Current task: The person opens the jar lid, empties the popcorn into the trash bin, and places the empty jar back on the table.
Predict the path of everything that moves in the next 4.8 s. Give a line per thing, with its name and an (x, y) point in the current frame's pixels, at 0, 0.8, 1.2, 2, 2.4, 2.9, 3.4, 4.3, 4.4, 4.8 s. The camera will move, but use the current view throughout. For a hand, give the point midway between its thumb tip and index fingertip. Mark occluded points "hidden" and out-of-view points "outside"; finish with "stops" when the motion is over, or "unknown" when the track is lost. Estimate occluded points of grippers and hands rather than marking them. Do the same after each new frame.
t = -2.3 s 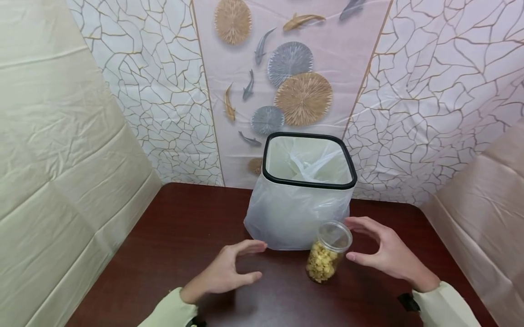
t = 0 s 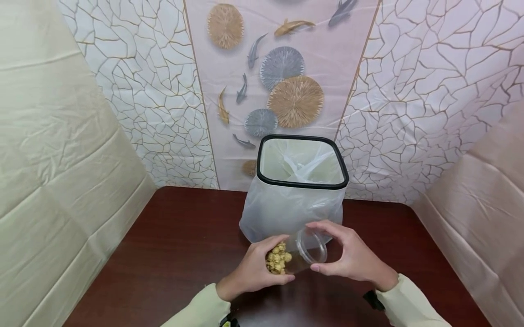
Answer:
clear plastic jar: (288, 254) (253, 254) (251, 253) (257, 256) (260, 257) (262, 260) (259, 272) (258, 258) stops
clear round jar lid: (312, 245) (280, 250) (278, 250) (283, 254) (286, 255) (288, 258) (282, 270) (280, 255) stops
yellow popcorn: (278, 259) (246, 257) (244, 256) (250, 259) (253, 259) (256, 261) (253, 274) (253, 260) stops
left hand: (297, 254) (260, 251) (257, 249) (260, 253) (264, 254) (268, 258) (267, 273) (263, 257) stops
right hand: (313, 245) (282, 245) (280, 246) (283, 253) (285, 253) (288, 258) (285, 266) (285, 251) (284, 252) (288, 257)

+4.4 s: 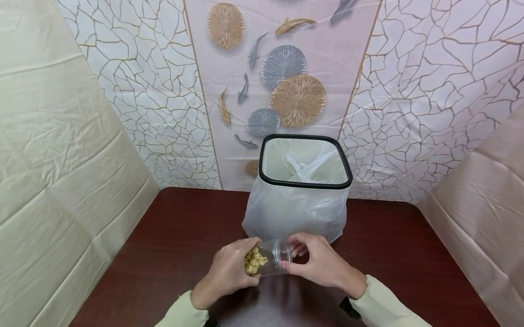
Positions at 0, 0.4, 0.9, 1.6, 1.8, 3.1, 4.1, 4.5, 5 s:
clear plastic jar: (261, 259) (262, 261) (263, 261) (263, 264) (264, 262) (256, 261) (250, 261) (231, 245) (217, 194)
clear round jar lid: (283, 256) (285, 258) (286, 258) (288, 261) (289, 261) (317, 262) (344, 283) stops
yellow popcorn: (255, 261) (255, 262) (257, 262) (257, 265) (257, 265) (249, 263) (243, 263) (223, 248) (209, 199)
left hand: (267, 257) (267, 259) (268, 259) (269, 262) (269, 261) (262, 259) (255, 260) (237, 246) (223, 198)
right hand: (287, 252) (291, 257) (293, 254) (292, 258) (295, 250) (319, 259) (342, 279) (354, 238) (362, 179)

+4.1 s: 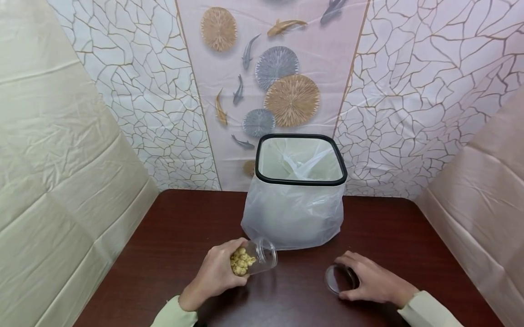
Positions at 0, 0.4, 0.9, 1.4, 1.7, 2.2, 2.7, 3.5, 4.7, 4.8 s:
clear plastic jar: (248, 259) (229, 243) (214, 194) (230, 159) (238, 153) (245, 150) (251, 146) (256, 144) (252, 147) (250, 147)
yellow popcorn: (242, 262) (222, 247) (206, 199) (223, 164) (239, 160) (255, 158) (265, 156) (272, 159) hidden hidden
left hand: (253, 258) (235, 244) (220, 197) (234, 162) (246, 156) (258, 156) (261, 145) (273, 133) (261, 141) (260, 144)
right hand: (340, 275) (350, 234) (356, 176) (339, 164) (335, 166) unknown

